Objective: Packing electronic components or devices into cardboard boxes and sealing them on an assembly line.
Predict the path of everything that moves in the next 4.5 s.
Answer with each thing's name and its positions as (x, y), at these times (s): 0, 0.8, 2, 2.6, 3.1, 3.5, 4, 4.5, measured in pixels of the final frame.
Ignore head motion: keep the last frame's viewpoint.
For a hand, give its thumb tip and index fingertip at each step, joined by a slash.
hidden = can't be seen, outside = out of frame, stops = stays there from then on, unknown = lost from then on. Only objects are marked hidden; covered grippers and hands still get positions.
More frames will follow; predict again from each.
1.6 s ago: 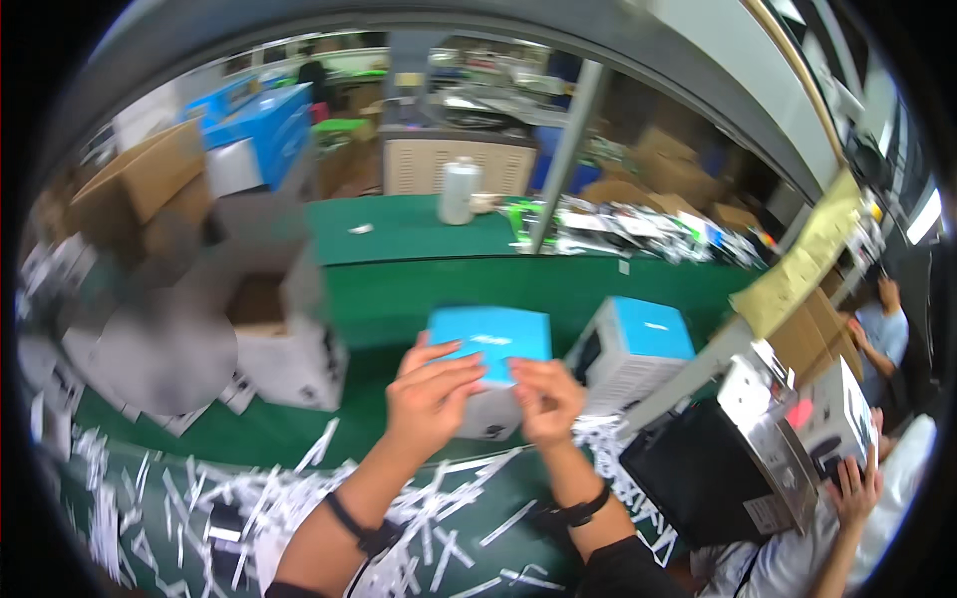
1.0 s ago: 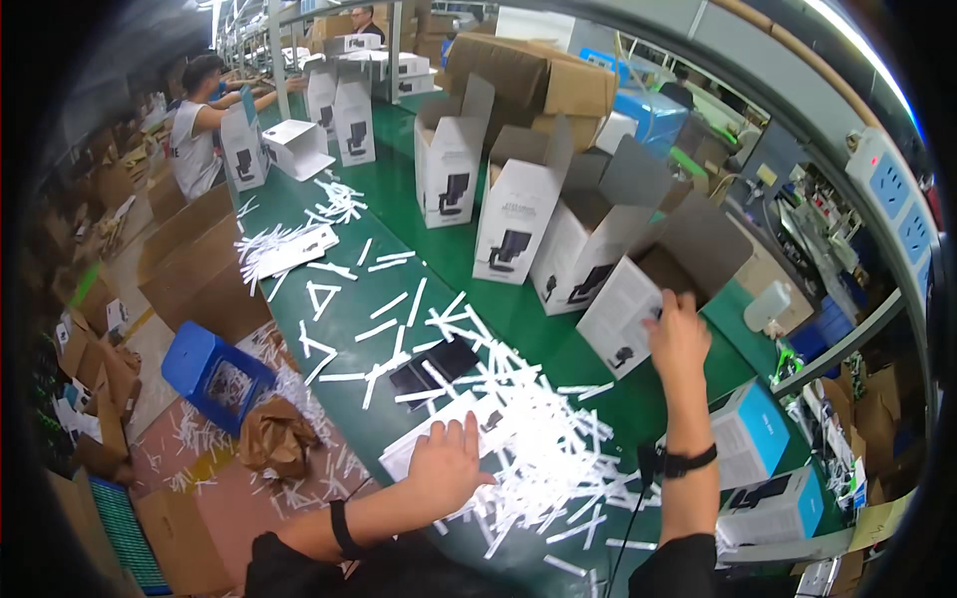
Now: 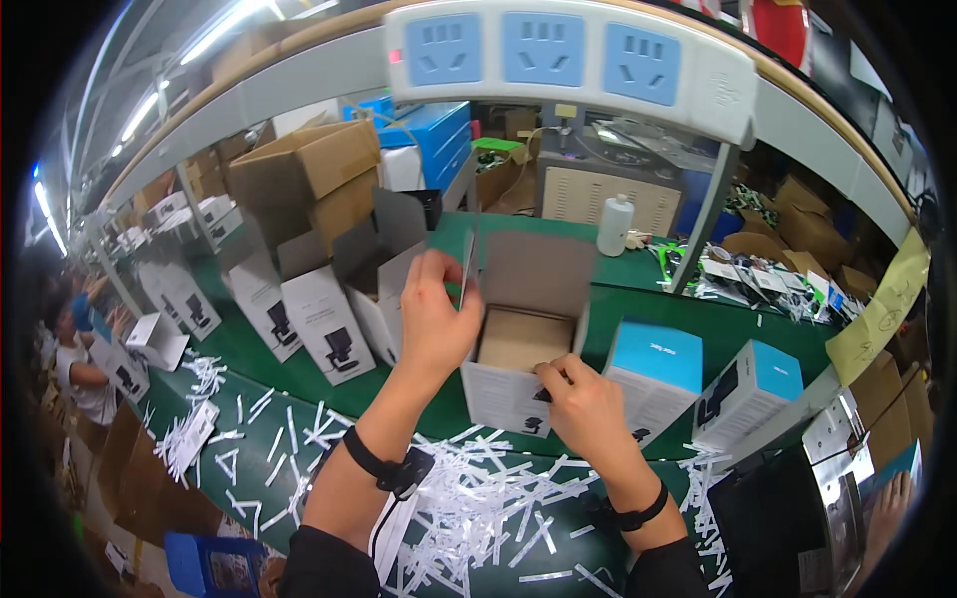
white product box with blue lid: (520, 359) (537, 355) (568, 358) (578, 360) (585, 360) (576, 361) (579, 369) (603, 373)
white instruction booklet: (470, 266) (485, 308) hidden hidden hidden hidden hidden hidden
left hand: (464, 285)/(448, 272) (489, 319)/(463, 280) unknown
right hand: (555, 391)/(543, 373) (569, 368)/(597, 321) (626, 335)/(638, 344) (634, 343)/(647, 351) (625, 353)/(646, 359) (579, 330)/(598, 333) (543, 342)/(563, 354) (638, 332)/(655, 322)

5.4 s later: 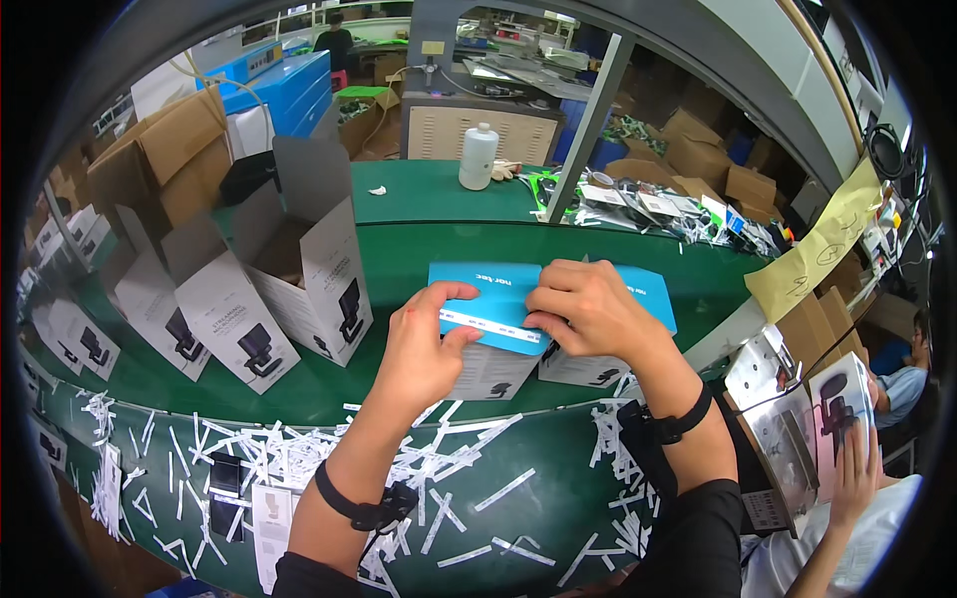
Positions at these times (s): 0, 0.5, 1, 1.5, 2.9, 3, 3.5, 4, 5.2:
white product box with blue lid: (487, 326) (499, 330) (517, 328) (517, 330) (569, 321) stops
white product box with blue lid: (308, 272) (308, 272) (308, 272) (308, 272) (371, 291) (384, 299) (427, 345) (448, 333) (481, 326)
white instruction booklet: (275, 531) (275, 531) (275, 531) (275, 531) (286, 534) (280, 538) (304, 278) hidden hidden
left hand: (472, 330)/(466, 293) (483, 334)/(478, 291) (497, 333)/(499, 284) (499, 332)/(508, 297) (305, 536)/(258, 513) (284, 536)/(251, 520) (328, 291)/(308, 276) (426, 352)/(411, 291) (494, 381)/(498, 330)
right hand: (533, 322)/(543, 311) (538, 352)/(547, 331) (556, 393)/(562, 349) (559, 330)/(562, 300) (419, 289)/(423, 277) (436, 306)/(438, 294) (491, 378)/(478, 376) (482, 386)/(496, 329) (546, 320)/(564, 318)

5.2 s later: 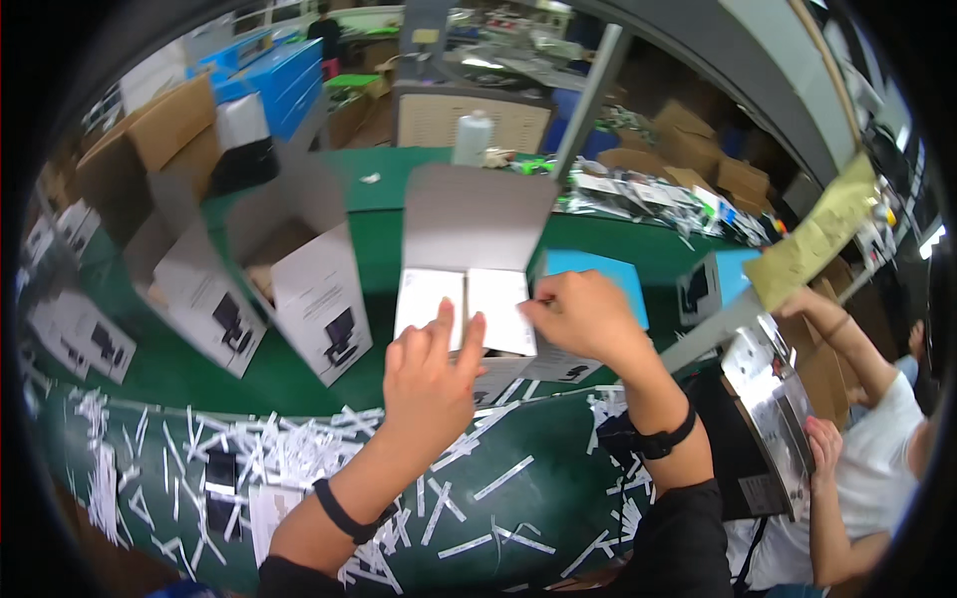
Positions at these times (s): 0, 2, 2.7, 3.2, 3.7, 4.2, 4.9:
white product box with blue lid: (467, 314) (513, 315) (502, 334) (513, 330) (523, 321) (529, 325) (535, 326)
white adhesive backing strip: hidden hidden (499, 335) (509, 335) (522, 379) hidden hidden
left hand: (481, 369)/(484, 318) (511, 360)/(515, 331) (480, 339)/(481, 307) (493, 340)/(497, 307) (504, 349)/(504, 291) (520, 339)/(515, 293) (518, 351)/(525, 315)
right hand: (531, 306)/(549, 304) (532, 241)/(556, 239) (535, 334)/(542, 321) (549, 344)/(558, 326) (568, 415)/(569, 392) (563, 346)/(567, 296) (558, 354)/(565, 330)

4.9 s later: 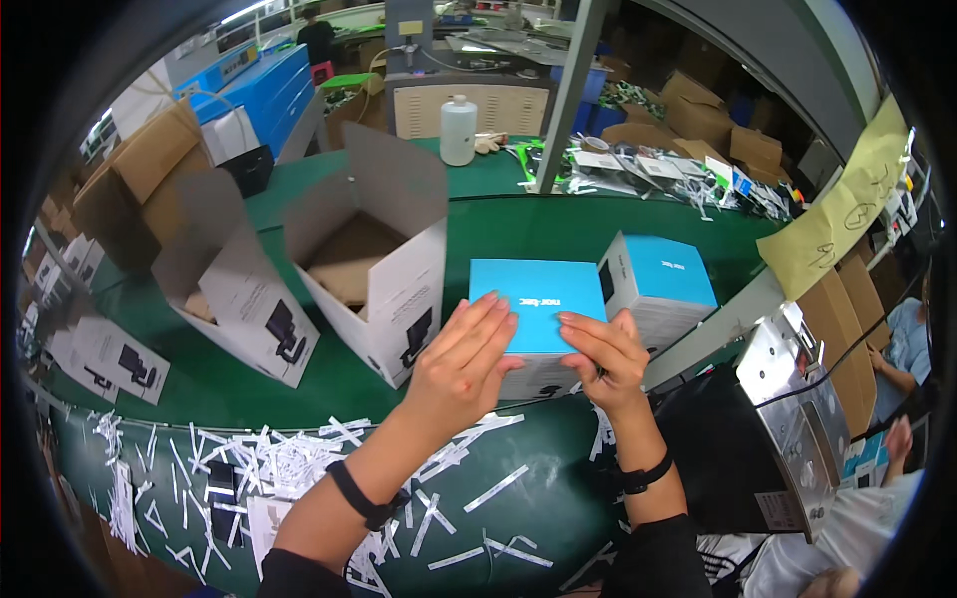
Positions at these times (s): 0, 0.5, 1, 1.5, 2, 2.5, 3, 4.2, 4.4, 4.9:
white product box with blue lid: (537, 326) (515, 349) (598, 327) stops
white product box with blue lid: (374, 277) (374, 277) (393, 306) (394, 341) (406, 339) (412, 336) (441, 328) (445, 333) (475, 323) (459, 351)
white instruction booklet: (268, 528) (268, 528) (295, 535) (284, 257) (305, 259) hidden hidden hidden hidden hidden
left hand: (511, 358)/(514, 318) (405, 452)/(397, 402) (283, 545)/(261, 540) (286, 319)/(268, 319) (317, 293)/(309, 303) (381, 349)/(338, 287) (456, 387)/(458, 338) (492, 386)/(486, 360) (501, 395)/(501, 359) (461, 330)/(401, 298)
right hand: (556, 360)/(563, 333) (541, 330)/(544, 292) (448, 320)/(439, 310) (462, 379)/(446, 376) (467, 375)/(448, 373) (466, 373)/(495, 306) (527, 280)/(544, 289) (424, 308)/(446, 306) (334, 353)/(376, 342) (511, 364)/(531, 325)

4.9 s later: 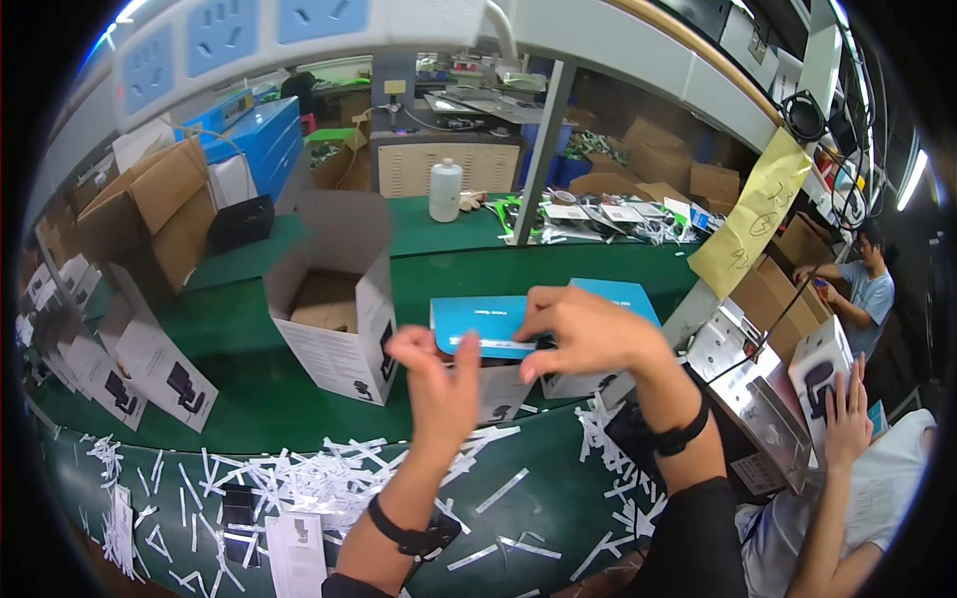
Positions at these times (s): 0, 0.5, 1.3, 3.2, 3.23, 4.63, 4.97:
white product box with blue lid: (484, 356) (502, 353) (521, 347) (541, 338) (541, 338) (585, 341) (585, 341)
white product box with blue lid: (336, 317) (336, 317) (336, 317) (336, 317) (336, 317) (410, 356) (433, 341)
white adhesive backing strip: (498, 345) (500, 362) (544, 456) hidden hidden hidden hidden
left hand: (484, 342)/(435, 319) (490, 370)/(484, 331) (499, 368)/(505, 324) (522, 364)/(537, 334) (522, 368)/(542, 334) (368, 345)/(331, 309) (452, 394)/(438, 344)
right hand: (525, 362)/(535, 337) (533, 354)/(534, 347) (575, 436)/(567, 392) (575, 347)/(580, 332) (582, 345)/(587, 330) (459, 380)/(463, 345) (455, 416)/(457, 352)

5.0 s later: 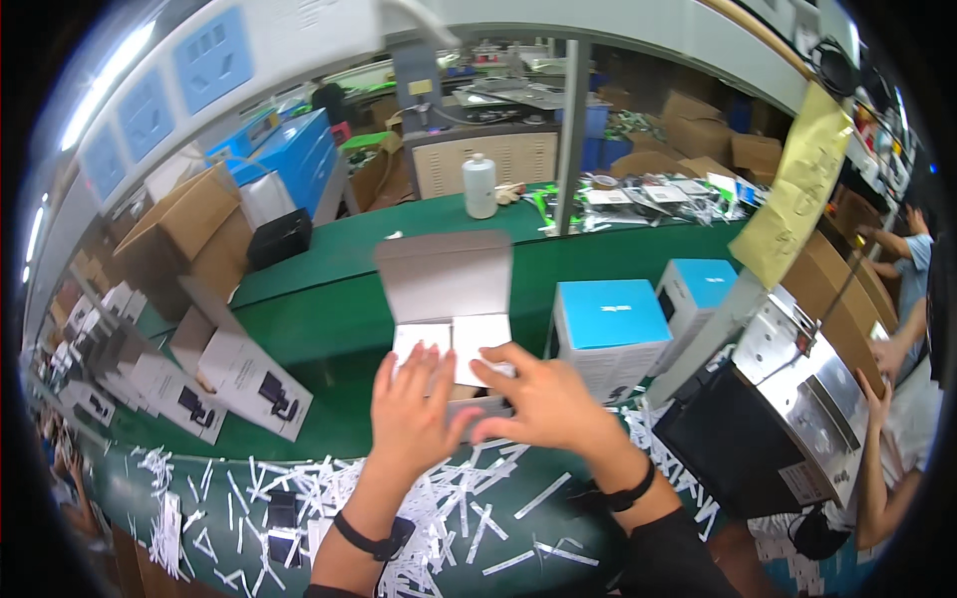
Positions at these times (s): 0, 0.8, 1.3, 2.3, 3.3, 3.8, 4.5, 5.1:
white product box with blue lid: (452, 351) (470, 356) (466, 365) (482, 375) (501, 363) (514, 360) (531, 357) (550, 356)
white adhesive backing strip: hidden hidden hidden hidden (502, 365) (514, 366) (539, 404) hidden
left hand: (474, 404)/(456, 354) (499, 401)/(492, 357) (510, 399)/(499, 360) (530, 371)/(493, 344) (506, 378)/(484, 343) (519, 379)/(497, 344) (538, 381)/(517, 336) (526, 364)/(523, 325)
right hand: (476, 428)/(476, 362) (530, 335)/(545, 335) (460, 322)/(480, 319) (516, 342)/(531, 307) (546, 373)/(554, 355) (557, 373)/(564, 351) (586, 437)/(586, 422) (578, 364)/(578, 326)

